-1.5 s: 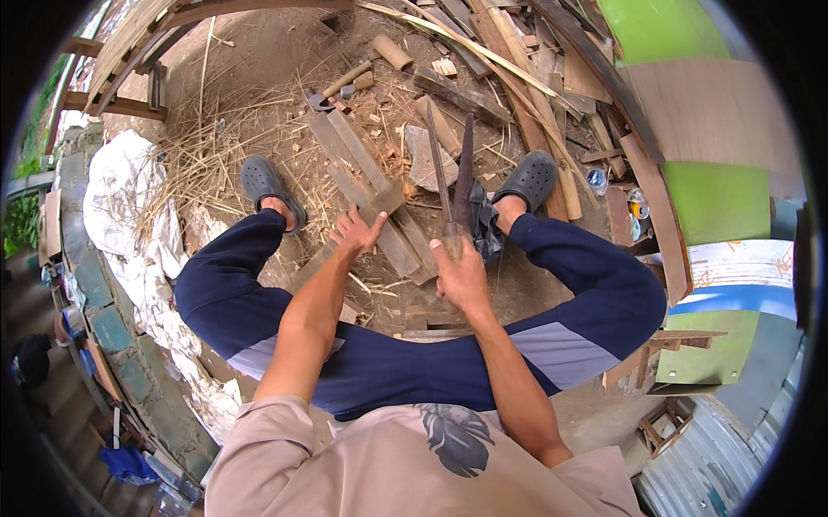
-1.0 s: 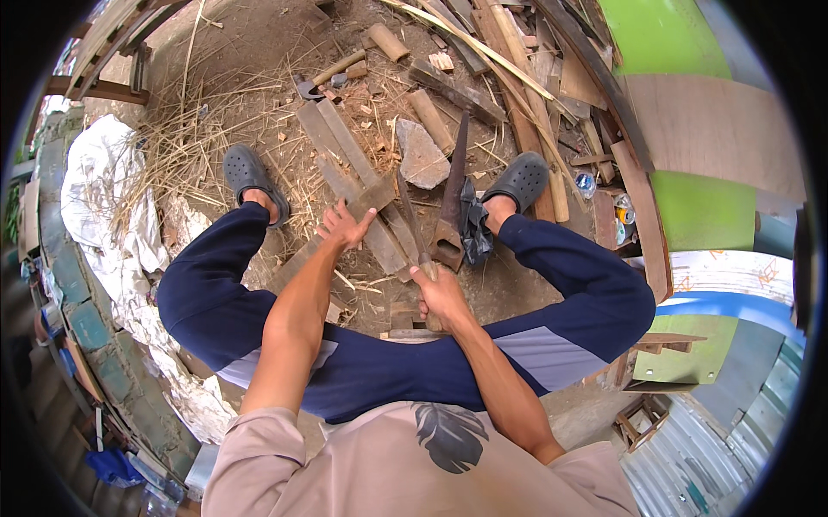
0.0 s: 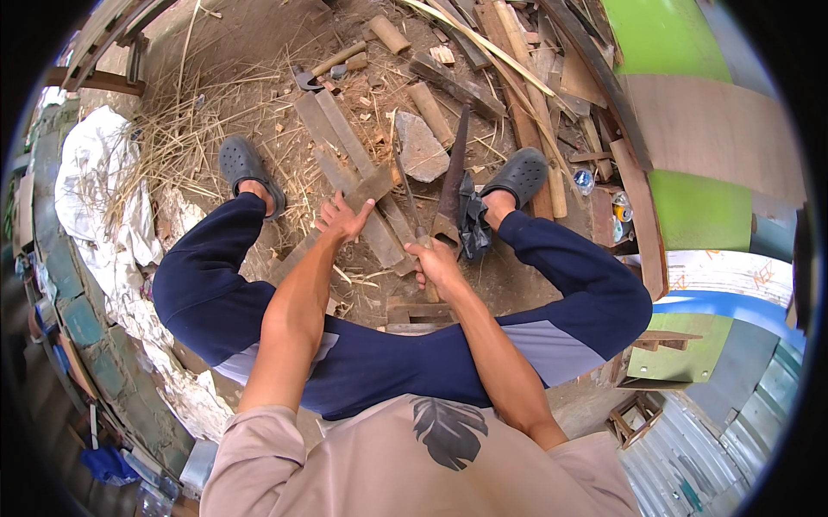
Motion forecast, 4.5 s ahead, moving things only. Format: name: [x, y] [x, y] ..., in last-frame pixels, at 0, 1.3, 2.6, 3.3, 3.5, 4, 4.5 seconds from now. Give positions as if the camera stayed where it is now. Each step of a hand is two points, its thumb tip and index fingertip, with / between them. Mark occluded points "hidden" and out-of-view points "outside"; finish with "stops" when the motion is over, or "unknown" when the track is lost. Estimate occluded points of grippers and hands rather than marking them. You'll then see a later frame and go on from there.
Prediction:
machete with wooden handle: [415, 213] [407, 194] [405, 191] [435, 166] [415, 191] [440, 154] [445, 154]
right hand: [407, 242]/[412, 248] [396, 216]/[400, 226] [398, 222]/[403, 230] [417, 209]/[423, 219] [401, 223]/[405, 231] [406, 215]/[410, 224] [401, 215]/[405, 223]

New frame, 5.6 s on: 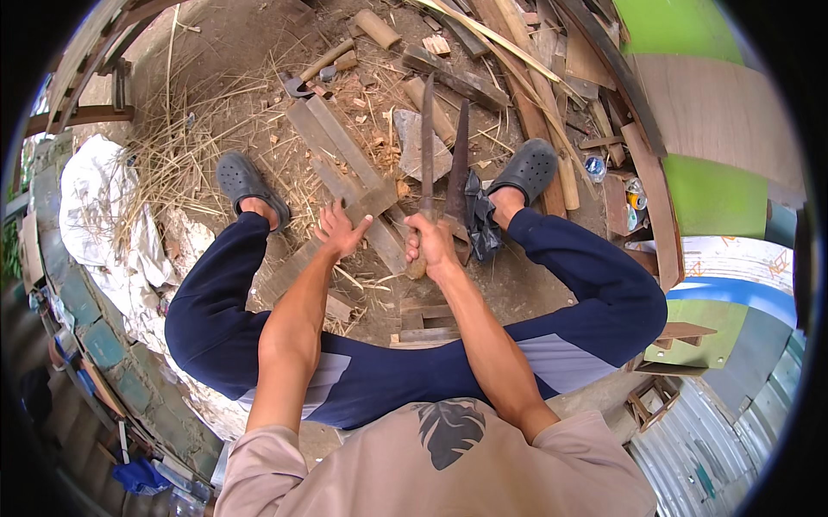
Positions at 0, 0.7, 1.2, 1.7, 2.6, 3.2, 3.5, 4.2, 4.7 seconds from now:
machete with wooden handle: [428, 174] [416, 202] [416, 196] [410, 202] [424, 187] [416, 182] [409, 181] [430, 150] [406, 184]
right hand: [409, 219]/[414, 229] [402, 235]/[406, 244] [404, 236]/[409, 244] [399, 243]/[401, 249] [414, 216]/[424, 220] [415, 219]/[425, 223] [414, 218]/[422, 222] [420, 210]/[423, 209] [415, 222]/[419, 222]

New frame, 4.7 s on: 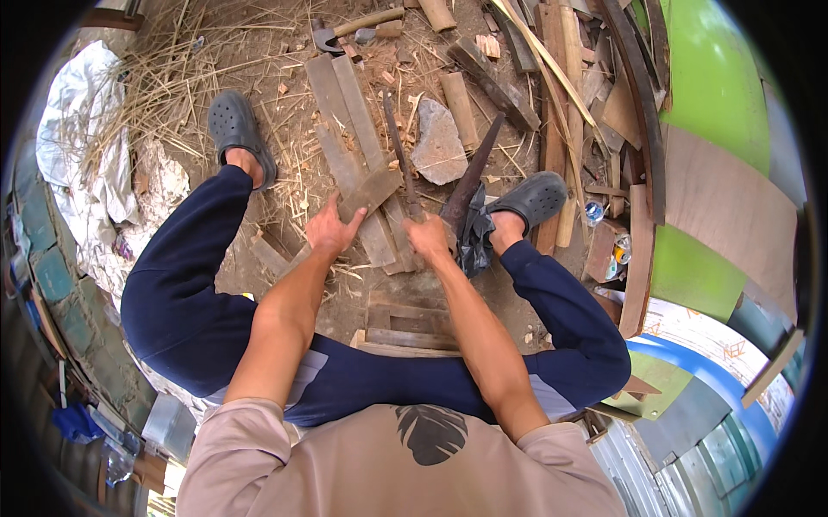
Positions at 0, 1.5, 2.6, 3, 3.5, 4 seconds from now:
machete with wooden handle: [406, 176] [408, 182] [444, 152] [450, 150] [420, 193] [408, 179]
left hand: [364, 211]/[335, 192] [364, 211]/[335, 192] [362, 212]/[334, 191] [362, 211]/[334, 191] [363, 210]/[333, 197] [357, 209]/[323, 203]
right hand: [406, 218]/[409, 218] [408, 228]/[410, 233] [411, 206]/[418, 217] [408, 202]/[415, 212] [405, 209]/[408, 222] [399, 220]/[408, 222]

